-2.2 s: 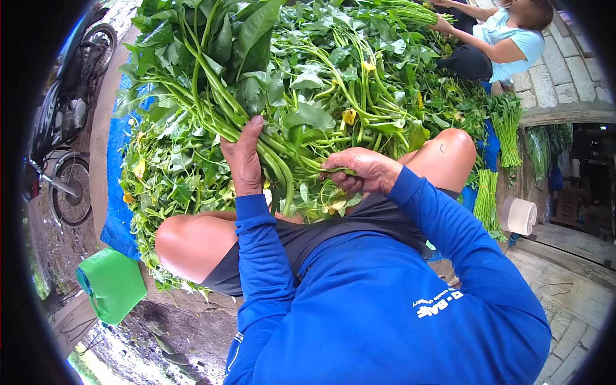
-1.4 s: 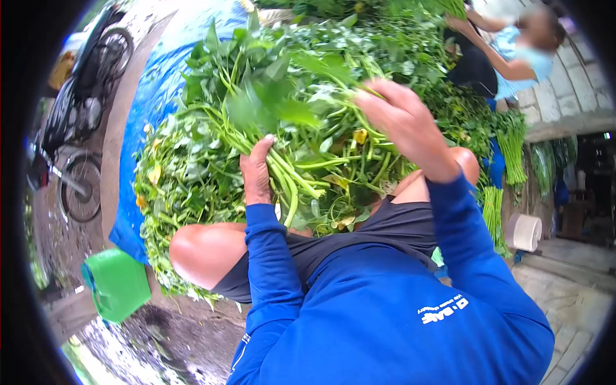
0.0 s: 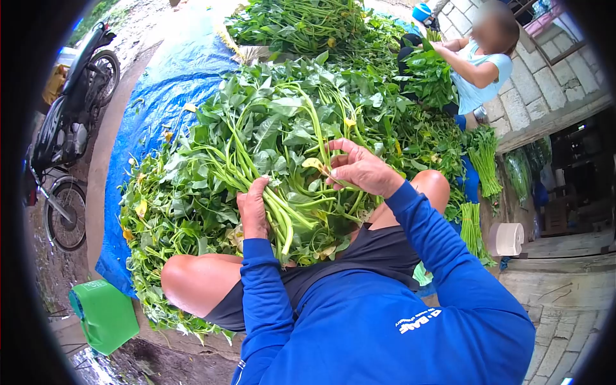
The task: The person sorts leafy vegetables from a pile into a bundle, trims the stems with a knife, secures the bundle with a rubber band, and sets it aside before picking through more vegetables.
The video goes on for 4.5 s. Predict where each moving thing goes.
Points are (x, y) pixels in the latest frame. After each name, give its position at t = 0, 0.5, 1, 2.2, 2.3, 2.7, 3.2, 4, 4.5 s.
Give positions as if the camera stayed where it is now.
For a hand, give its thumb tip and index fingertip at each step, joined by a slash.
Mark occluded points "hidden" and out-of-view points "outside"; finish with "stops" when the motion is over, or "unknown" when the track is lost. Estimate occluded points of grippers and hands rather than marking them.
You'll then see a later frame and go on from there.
bunch of leafy green stems: (245, 168) (261, 165) (272, 166) (236, 154) (236, 154) (221, 154) (250, 155) (271, 160) (278, 169)
single leafy green stem: (316, 125) (337, 68) hidden hidden hidden hidden hidden hidden hidden
single leafy green stem: hidden hidden hidden hidden hidden hidden (377, 89) (386, 103) (301, 118)
left hand: (263, 177)/(266, 179) (283, 176)/(276, 170) (292, 181)/(290, 176) (261, 169)/(251, 161) (258, 170)/(251, 164) (242, 166)/(241, 165) (270, 171)/(264, 164) (291, 174)/(293, 175) (301, 180)/(305, 180)
right hand: (334, 173)/(324, 150) (343, 139)/(339, 131) (313, 199)/(311, 192) (316, 218)/(315, 224) (312, 228)/(315, 232) (331, 197)/(328, 196) (384, 100)/(383, 100) (395, 122)/(382, 108) (319, 173)/(312, 154)

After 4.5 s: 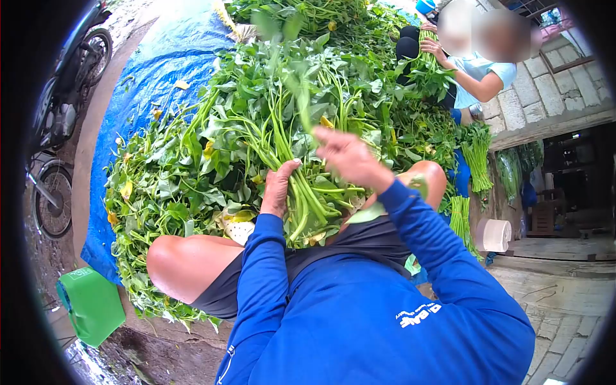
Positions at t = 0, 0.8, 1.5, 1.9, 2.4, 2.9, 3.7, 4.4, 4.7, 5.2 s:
bunch of leafy green stems: (273, 149) (275, 155) (227, 118) (220, 117) (178, 125) (236, 148) (251, 138) (260, 136) (260, 137) (264, 144)
single leafy green stem: hidden hidden hidden hidden hidden hidden (348, 93) (368, 52) (356, 58) (318, 87)
left hand: (297, 162)/(300, 162) (301, 173)/(288, 167) (250, 138)/(247, 136) (239, 139)/(241, 143) (196, 131)/(203, 137) (259, 171)/(252, 164) (276, 159)/(269, 154) (287, 156)/(281, 148) (287, 155)/(281, 151) (291, 162)/(282, 154)
right hand: (317, 155)/(311, 136) (307, 153)/(310, 161) (308, 199)/(297, 185) (312, 212)/(307, 202) (342, 210)/(338, 204) (301, 146)/(299, 142) (351, 118)/(350, 115) (385, 98)/(384, 93) (383, 100)/(379, 98) (349, 137)/(351, 130)

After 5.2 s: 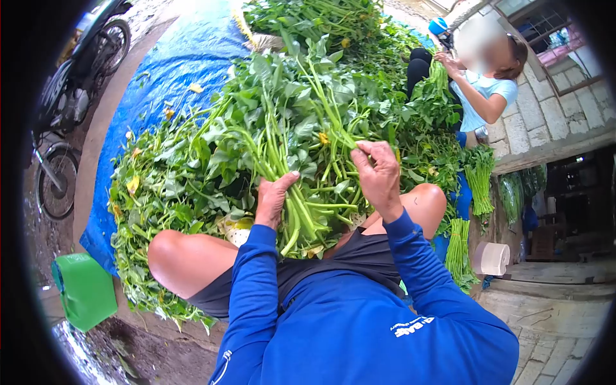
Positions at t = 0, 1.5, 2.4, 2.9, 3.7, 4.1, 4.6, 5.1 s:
bunch of leafy green stems: (271, 156) (276, 164) (277, 165) (264, 160) (271, 149) (276, 152) (281, 165) (282, 166)
single leafy green stem: (327, 106) (286, 158) hidden hidden hidden hidden hidden hidden
single leafy green stem: hidden hidden hidden (336, 143) (364, 83) (376, 75) (293, 163) hidden
left hand: (296, 175)/(289, 167) (300, 183)/(301, 184) (298, 183)/(299, 182) (288, 181)/(281, 176) (289, 172)/(284, 166) (298, 174)/(293, 169) (298, 182)/(299, 181) (304, 186)/(295, 183)
right hand: (353, 156)/(356, 149) (324, 193)/(322, 185) (314, 200)/(312, 195) (334, 165)/(331, 168) (381, 136)/(382, 132) (383, 134)/(386, 131) (315, 203)/(316, 202) (317, 205)/(319, 205)

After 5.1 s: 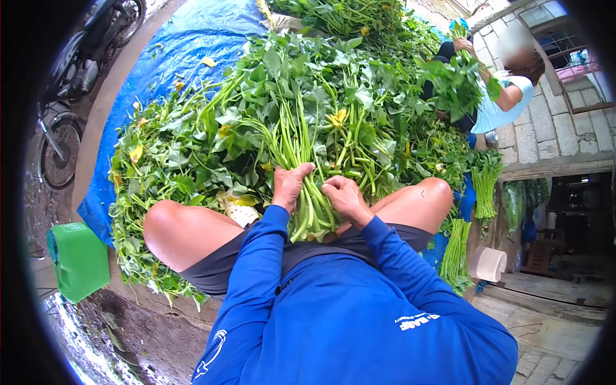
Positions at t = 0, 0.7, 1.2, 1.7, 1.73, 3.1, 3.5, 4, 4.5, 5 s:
bunch of leafy green stems: (291, 144) (336, 70) (368, 104) (363, 89) (357, 87) (360, 196) (338, 205) (342, 223) (346, 222) (344, 215)
left hand: (311, 166)/(302, 163) (270, 64)/(292, 36) (307, 94)/(345, 47) (303, 85)/(334, 26) (305, 81)/(337, 26) (321, 200)/(332, 185) (318, 251)/(326, 207) (286, 219)/(270, 216) (294, 218)/(285, 208) (301, 239)/(301, 213)
right hand: (323, 187)/(324, 187) (411, 108)/(423, 89) (389, 111)/(419, 67) (384, 87)/(408, 56) (380, 81)/(399, 54) (346, 199)/(352, 185) (339, 232)/(345, 199) (339, 261)/(338, 232) (344, 262)/(340, 235) (326, 224)/(307, 204)

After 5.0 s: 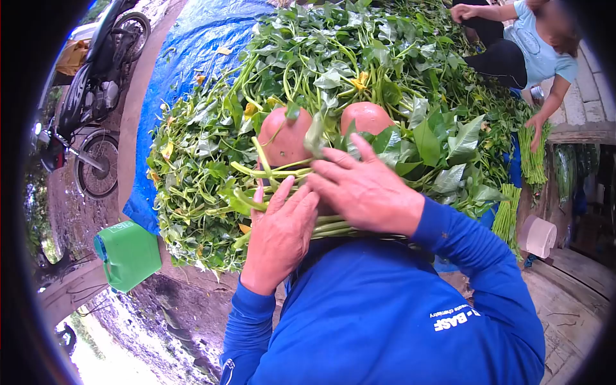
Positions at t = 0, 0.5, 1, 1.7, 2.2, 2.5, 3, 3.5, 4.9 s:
bunch of leafy green stems: (356, 188) (359, 194) (374, 193) (372, 191) (385, 189) (384, 182) (398, 185) (399, 198) (377, 185)
left hand: (312, 215)/(310, 189) (286, 214)/(279, 194) (326, 201)/(324, 178) (315, 153)/(309, 143) (336, 184)/(324, 181) (366, 151)/(342, 168) (374, 204)/(367, 197) (389, 195)/(371, 195) (345, 170)/(365, 136)
right hand: (335, 199)/(312, 180) (354, 210)/(343, 194) (363, 211)/(356, 197) (353, 202)/(359, 192) (365, 201)/(364, 189) (366, 203)/(372, 197) (377, 180)/(379, 165) (382, 236)/(382, 213) (380, 234)/(372, 214)

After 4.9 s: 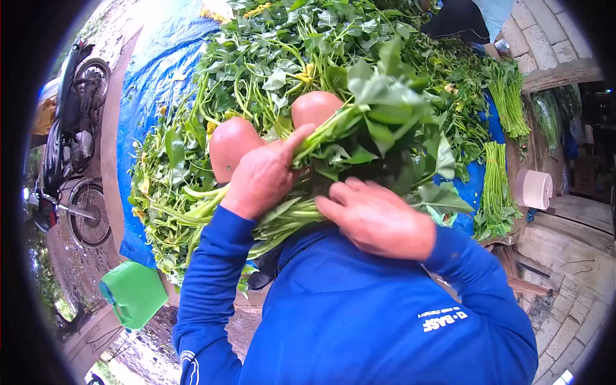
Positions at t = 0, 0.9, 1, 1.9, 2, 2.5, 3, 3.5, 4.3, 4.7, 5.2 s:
bunch of leafy green stems: (327, 173) (292, 184) (293, 184) (312, 181) (315, 178) (331, 174) (345, 160) (326, 150) (346, 171) (348, 179) (310, 210)
left hand: (296, 166)/(307, 127) (208, 169)/(213, 146) (228, 199)/(227, 158) (277, 190)/(285, 142) (277, 201)/(289, 149) (312, 195)/(303, 155) (308, 193)/(298, 157) (307, 168)/(290, 151) (325, 231)/(307, 184) (316, 239)/(311, 201) (276, 276)/(253, 237)
right hand: (340, 223)/(326, 204) (321, 175)/(298, 140) (320, 176)/(297, 141) (319, 179)/(304, 154) (328, 181)/(308, 156) (356, 166)/(321, 142) (391, 154)/(351, 109) (344, 218)/(330, 205) (384, 136)/(365, 124) (453, 87)/(459, 69) (292, 264)/(281, 220)

